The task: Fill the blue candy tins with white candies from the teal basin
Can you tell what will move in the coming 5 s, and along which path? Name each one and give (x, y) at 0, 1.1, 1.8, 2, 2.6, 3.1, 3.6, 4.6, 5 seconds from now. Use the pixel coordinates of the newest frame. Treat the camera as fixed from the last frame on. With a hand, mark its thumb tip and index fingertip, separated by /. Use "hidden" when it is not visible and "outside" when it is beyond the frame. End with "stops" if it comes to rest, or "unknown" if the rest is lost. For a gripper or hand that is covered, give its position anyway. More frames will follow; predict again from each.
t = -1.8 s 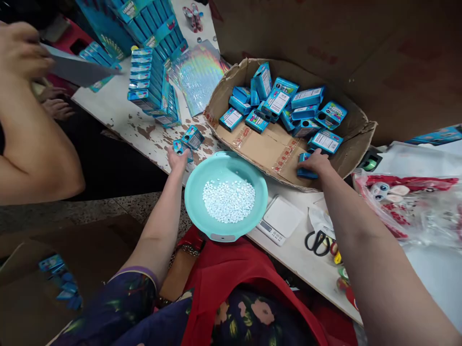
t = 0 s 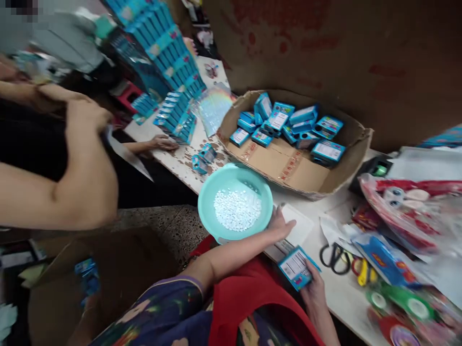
blue candy tin: (297, 268) (265, 243) (281, 236) (275, 194) (271, 225) (263, 228) (255, 222) (249, 223) (248, 223)
handful of white candies: hidden hidden (245, 221) (237, 213) (229, 214) (232, 211) (243, 211) (238, 211) (240, 209)
left hand: (297, 224)/(281, 207) (255, 222)/(248, 210) (252, 211)/(251, 214) (238, 201)/(241, 208) (233, 202)/(233, 208) (234, 197)/(235, 204) (243, 195)/(243, 201) (245, 192)/(245, 197) (247, 195)/(248, 199)
right hand: (303, 259)/(300, 257) (264, 232)/(260, 230) (281, 223)/(279, 219) (268, 192)/(269, 188) (263, 231)/(270, 219) (259, 233)/(263, 223) (250, 224)/(252, 214) (241, 223)/(247, 215) (241, 222)/(247, 215)

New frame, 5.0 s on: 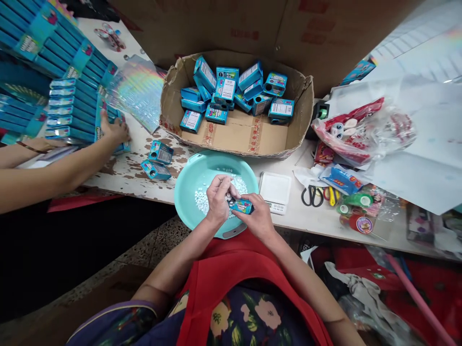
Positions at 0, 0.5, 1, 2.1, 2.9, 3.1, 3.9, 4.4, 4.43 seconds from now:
blue candy tin: (241, 206) (276, 217) (248, 219) (233, 195) (230, 195) (228, 194) (287, 195) (280, 188) (280, 187)
handful of white candies: (230, 197) hidden hidden (223, 183) (220, 184) (217, 180) (230, 200) (234, 207) (235, 206)
right hand: (234, 209)/(237, 199) (265, 220)/(273, 208) (249, 212)/(251, 205) (231, 196)/(232, 188) (226, 195)/(228, 186) (225, 195)/(227, 186) (281, 194)/(292, 189) (271, 194)/(282, 188) (268, 193)/(276, 187)

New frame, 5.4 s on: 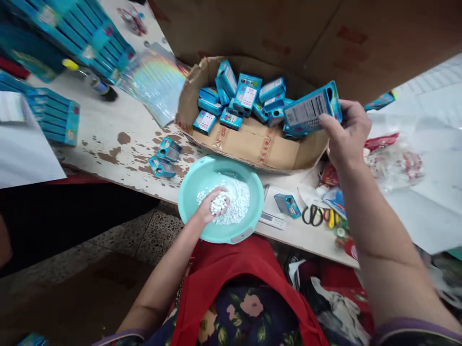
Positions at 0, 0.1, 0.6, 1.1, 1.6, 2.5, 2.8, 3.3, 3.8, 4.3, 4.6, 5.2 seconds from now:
blue candy tin: (313, 110) (305, 143) (240, 211) (236, 207) (237, 205) (250, 197) (249, 195) (237, 201) (233, 203) (232, 203) (230, 203) (244, 201)
handful of white candies: (219, 205) (220, 201) (224, 199) (225, 199) (228, 200) hidden hidden (211, 203) (223, 196) (225, 197) (224, 199) hidden
left hand: (223, 190)/(227, 193) (223, 189)/(227, 191) (222, 185)/(224, 191) (225, 181)/(225, 190) (227, 180)/(227, 185) unknown
right hand: (317, 119)/(325, 108) (312, 147)/(320, 133) (236, 215)/(239, 203) (232, 211)/(235, 200) (233, 210)/(236, 199) (247, 201)/(252, 192) (247, 200)/(252, 190) (236, 207)/(239, 197) (228, 208)/(232, 198) (229, 209)/(232, 198) (226, 209)/(230, 199) (242, 207)/(246, 195)

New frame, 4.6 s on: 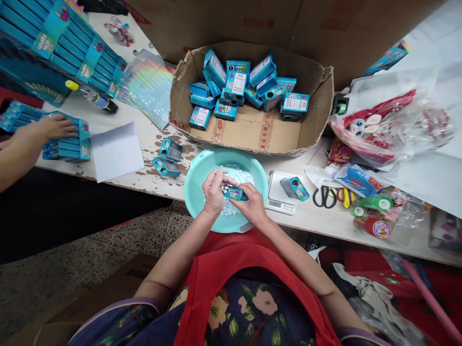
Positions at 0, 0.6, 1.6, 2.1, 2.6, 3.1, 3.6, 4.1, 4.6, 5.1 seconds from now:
blue candy tin: (232, 192) (246, 188) (246, 188) (238, 192) (235, 194) (235, 194) (237, 201) (295, 232) (315, 216) (322, 214)
handful of white candies: (224, 187) hidden hidden (215, 189) (221, 184) (216, 181) (208, 182) (226, 188) (294, 176) hidden
left hand: (222, 172)/(227, 173) (221, 173)/(220, 173) (247, 201)/(246, 200) (216, 174)/(217, 184) (215, 166)/(217, 177) (215, 164)/(217, 177) (206, 167)/(210, 176) (223, 172)/(226, 181) (296, 155)/(290, 171) (304, 154)/(295, 170)
right hand: (230, 198)/(232, 188) (245, 194)/(247, 181) (245, 193)/(249, 183) (235, 197)/(238, 186) (231, 199)/(233, 188) (232, 200)/(236, 187) (237, 211)/(241, 197) (296, 240)/(303, 226) (316, 221)/(326, 218) (318, 218)/(326, 211)

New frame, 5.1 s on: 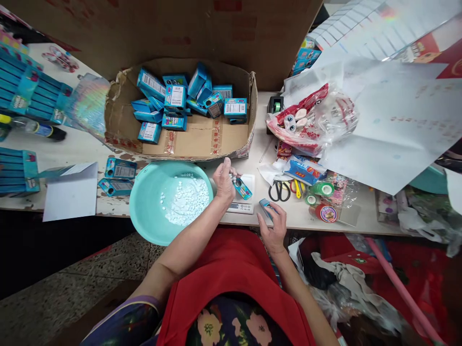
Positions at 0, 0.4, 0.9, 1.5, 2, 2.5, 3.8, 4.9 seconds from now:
blue candy tin: (242, 186) (242, 186) (242, 186) (242, 186) (243, 188) (235, 202) (235, 220) (244, 189)
left hand: (227, 157)/(229, 172) (226, 159)/(230, 173) (204, 160)/(210, 175) (195, 199)/(194, 200) (197, 197)/(198, 200) (224, 198)/(232, 198) (192, 202)/(193, 203) (208, 192)/(212, 192)
right hand: (261, 215)/(265, 208) (261, 211)/(263, 204) (268, 210)/(269, 205) (267, 205)/(268, 201) (239, 195)/(248, 184) (231, 205)/(231, 194) (233, 226)/(234, 216) (247, 197)/(252, 184)

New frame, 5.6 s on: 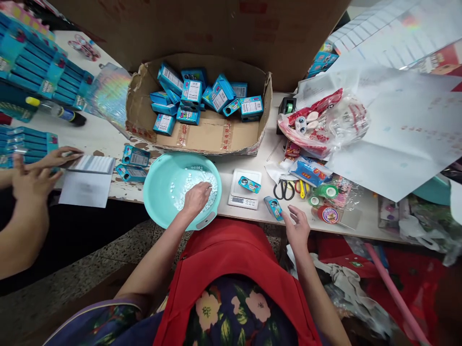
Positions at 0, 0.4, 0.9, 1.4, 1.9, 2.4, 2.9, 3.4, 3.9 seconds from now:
blue candy tin: (249, 185) (249, 185) (249, 184) (250, 185) (153, 163) (137, 161) (129, 161) stops
teal plastic basin: (183, 191) (183, 191) (183, 191) (183, 191) (183, 191) (183, 191) (187, 199) (157, 208) (177, 194)
left hand: (209, 191)/(211, 188) (204, 205)/(206, 204) (238, 185)/(240, 184) (241, 188)/(242, 186) (154, 174)/(151, 175) (142, 165)/(139, 166) (145, 215)/(146, 219) (132, 229)/(137, 229) (140, 204)/(137, 207)
right hand: (284, 213)/(288, 207) (283, 213)/(286, 208) (271, 213)/(279, 204) (271, 210)/(277, 203) (269, 210)/(278, 204) (258, 213)/(266, 204) (216, 195)/(217, 192) (201, 195)/(201, 189) (214, 195)/(215, 192)

